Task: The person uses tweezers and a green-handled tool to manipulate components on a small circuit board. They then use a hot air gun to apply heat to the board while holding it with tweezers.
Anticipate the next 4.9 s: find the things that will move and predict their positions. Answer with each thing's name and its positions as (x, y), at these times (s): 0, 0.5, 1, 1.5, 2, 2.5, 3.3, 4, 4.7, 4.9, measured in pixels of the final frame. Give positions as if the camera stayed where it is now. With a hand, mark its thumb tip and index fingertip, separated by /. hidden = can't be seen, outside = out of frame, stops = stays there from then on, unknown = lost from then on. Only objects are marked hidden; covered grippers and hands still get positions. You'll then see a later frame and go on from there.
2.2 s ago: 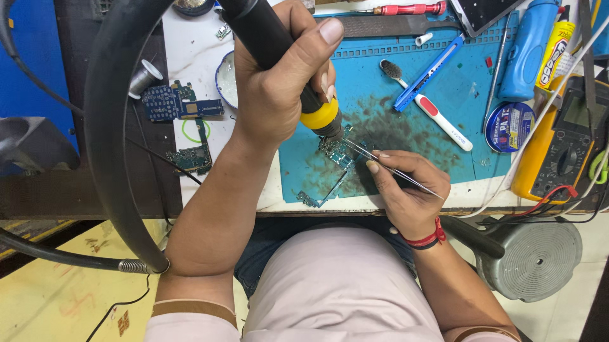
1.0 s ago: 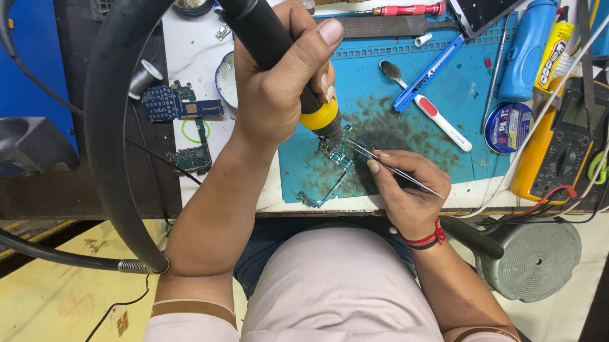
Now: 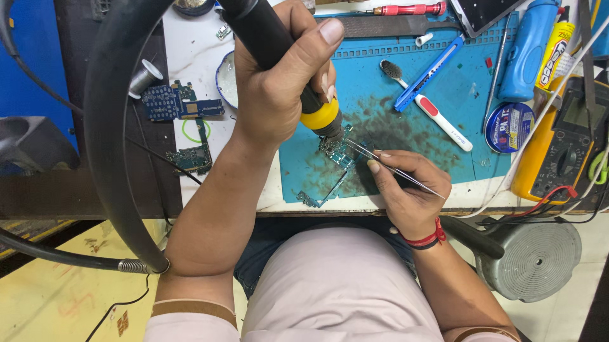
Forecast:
black and yellow hot air gun: (286, 66) (287, 66) (286, 65) (286, 64) (282, 57) (279, 55) (286, 61) stops

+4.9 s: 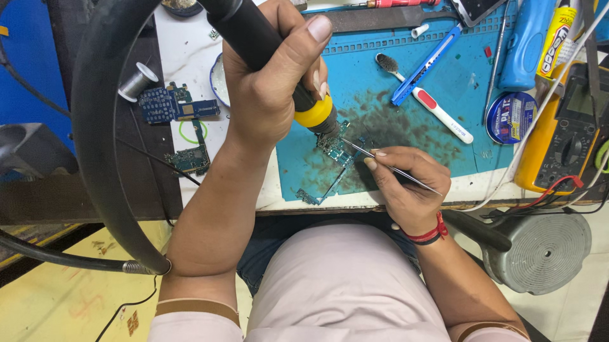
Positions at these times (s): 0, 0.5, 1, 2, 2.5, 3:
black and yellow hot air gun: (274, 62) (274, 62) (275, 62) (284, 66) (287, 68) (292, 67)
left hand: (319, 29)/(303, 68) (319, 30)/(304, 68) (319, 29)/(303, 68) (329, 36)/(309, 71) (333, 39)/(313, 73) (330, 47)/(310, 80)

